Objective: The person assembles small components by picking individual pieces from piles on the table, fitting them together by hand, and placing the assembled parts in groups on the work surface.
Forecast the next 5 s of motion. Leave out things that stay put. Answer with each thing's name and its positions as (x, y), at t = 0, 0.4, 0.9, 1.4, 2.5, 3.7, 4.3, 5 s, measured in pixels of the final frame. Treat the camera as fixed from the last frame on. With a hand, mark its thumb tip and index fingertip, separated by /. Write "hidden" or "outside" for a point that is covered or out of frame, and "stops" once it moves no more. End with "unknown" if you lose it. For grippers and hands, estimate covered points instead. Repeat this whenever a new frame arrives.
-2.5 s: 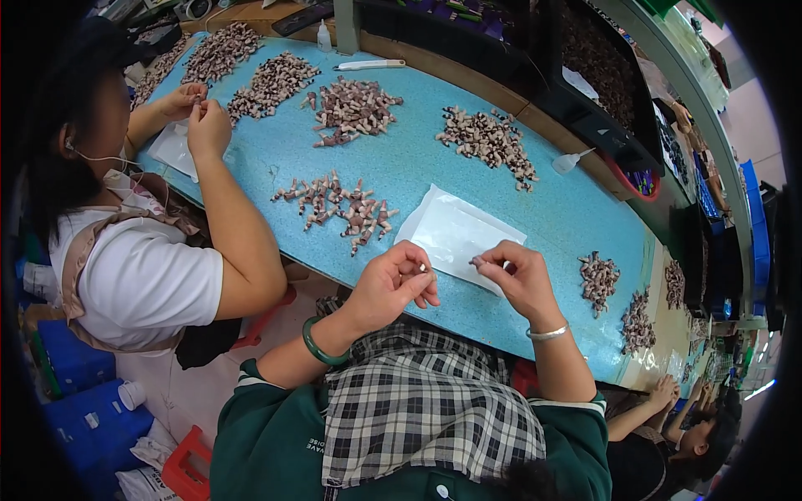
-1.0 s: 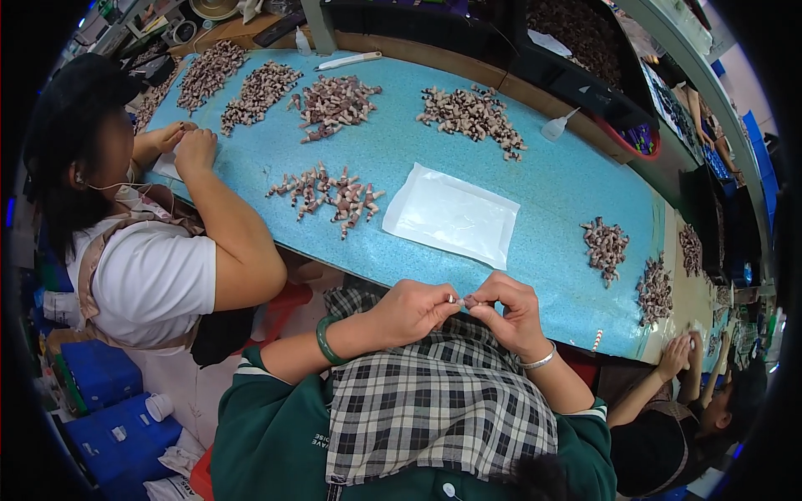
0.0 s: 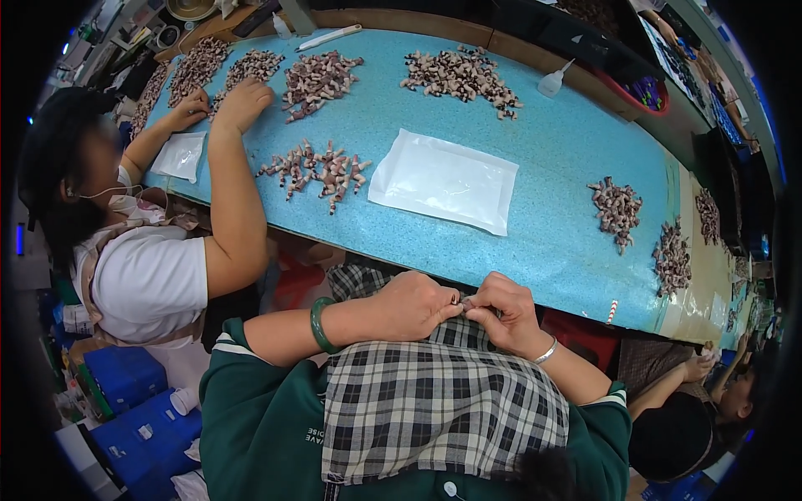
small beige and dark figurine part: (456, 301) (446, 279) hidden hidden hidden hidden hidden hidden
small mauve figurine body: (467, 304) (465, 285) (300, 157) hidden hidden hidden hidden hidden
small beige and dark figurine part: hidden hidden hidden hidden (471, 141) (418, 222) (438, 247) (452, 271)
small mauve figurine body: hidden hidden hidden (545, 209) (547, 215) (459, 229) (461, 253) (471, 277)
left hand: (458, 312)/(439, 313) (452, 295)/(440, 295) (287, 156)/(302, 160) (476, 140)/(477, 129) (473, 142)/(472, 147) (426, 232)/(429, 225) (444, 255)/(449, 251) (458, 279)/(448, 281)
right hand: (465, 314)/(472, 307) (468, 293)/(470, 277) (594, 195)/(601, 188) (560, 220)/(554, 212) (546, 225)/(551, 214) (459, 233)/(457, 229) (461, 264)/(463, 254) (471, 283)/(473, 276)

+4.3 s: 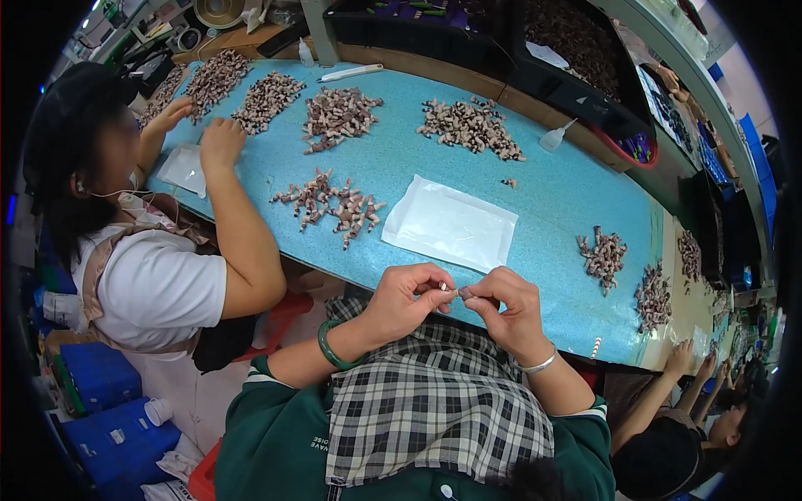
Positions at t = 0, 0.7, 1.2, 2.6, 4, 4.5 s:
small beige and dark figurine part: (444, 287) (454, 309) (457, 333) hidden hidden hidden
small mauve figurine body: (465, 293) (471, 314) (468, 338) hidden hidden hidden
small beige and dark figurine part: (509, 183) (509, 183) (509, 183) (509, 183) (414, 247) (442, 265)
small mauve figurine body: hidden hidden hidden (571, 239) (471, 233) (466, 265)
left hand: (449, 294)/(454, 291) (460, 316)/(450, 318) (458, 344)/(438, 343) (421, 190)/(425, 191) (408, 252)/(412, 247) (436, 270)/(443, 265)
right hand: (464, 303)/(467, 294) (471, 320)/(473, 314) (466, 345)/(471, 341) (576, 249)/(575, 240) (473, 240)/(475, 235) (468, 270)/(465, 265)

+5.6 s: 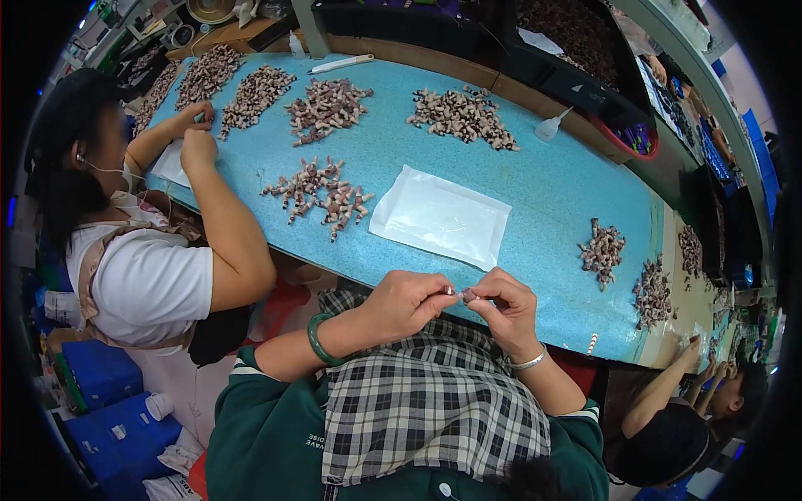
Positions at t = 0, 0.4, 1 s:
small beige and dark figurine part: (450, 291) (450, 312) (453, 316)
small mauve figurine body: (469, 296) (463, 318) (464, 322)
left hand: (450, 297)/(448, 295) (455, 320)/(433, 324) (455, 325)/(432, 332)
right hand: (465, 302)/(467, 295) (460, 324)/(466, 315) (461, 329)/(466, 324)

